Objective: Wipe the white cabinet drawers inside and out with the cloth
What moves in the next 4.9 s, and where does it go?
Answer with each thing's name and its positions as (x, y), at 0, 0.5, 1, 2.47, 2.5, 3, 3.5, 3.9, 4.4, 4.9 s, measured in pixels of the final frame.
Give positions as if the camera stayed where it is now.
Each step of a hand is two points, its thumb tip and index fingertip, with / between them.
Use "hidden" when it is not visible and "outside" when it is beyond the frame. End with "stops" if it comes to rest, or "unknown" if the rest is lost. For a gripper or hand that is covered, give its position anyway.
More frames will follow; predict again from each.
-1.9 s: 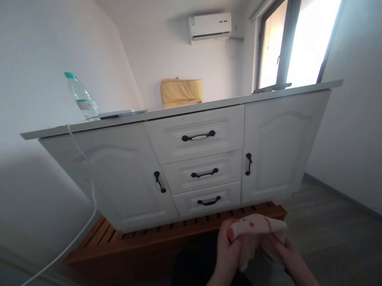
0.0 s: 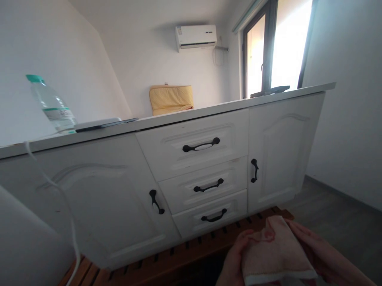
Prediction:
white cloth with red pattern: (275, 255) (257, 248) (272, 263) (342, 252) (341, 254) (322, 251) (315, 256) (292, 263) (291, 265) (284, 259)
left hand: (248, 239)/(251, 232) (241, 234)/(241, 224) (253, 252)/(251, 236) (282, 248)/(274, 229) (280, 248)/(276, 231) (268, 244)/(272, 241) (266, 241)/(264, 241) (276, 239)/(281, 245) (273, 242)/(273, 232) (268, 238)/(269, 233)
right hand: (287, 226)/(275, 220) (283, 233)/(283, 240) (275, 226)/(269, 241) outside/(380, 227) outside/(376, 228) (362, 249)/(355, 242) (348, 244)/(350, 251) (285, 239)/(288, 245) (278, 240)/(274, 240) (279, 260)/(266, 237)

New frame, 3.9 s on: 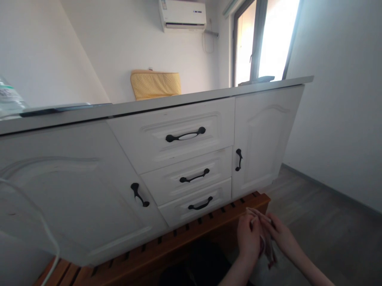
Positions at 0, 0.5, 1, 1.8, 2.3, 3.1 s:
white cloth with red pattern: (266, 238) (265, 239) (260, 235) (275, 242) (265, 239) (268, 229)
left hand: (254, 219)/(258, 224) (252, 222)/(253, 213) (248, 219)/(249, 214) (260, 230)/(255, 223) (253, 236)/(252, 223) (251, 232)/(250, 226)
right hand: (262, 219)/(264, 223) (256, 220)/(253, 220) (256, 236)/(247, 218) (276, 218)/(264, 226) (271, 229)/(256, 233) (276, 224)/(269, 223)

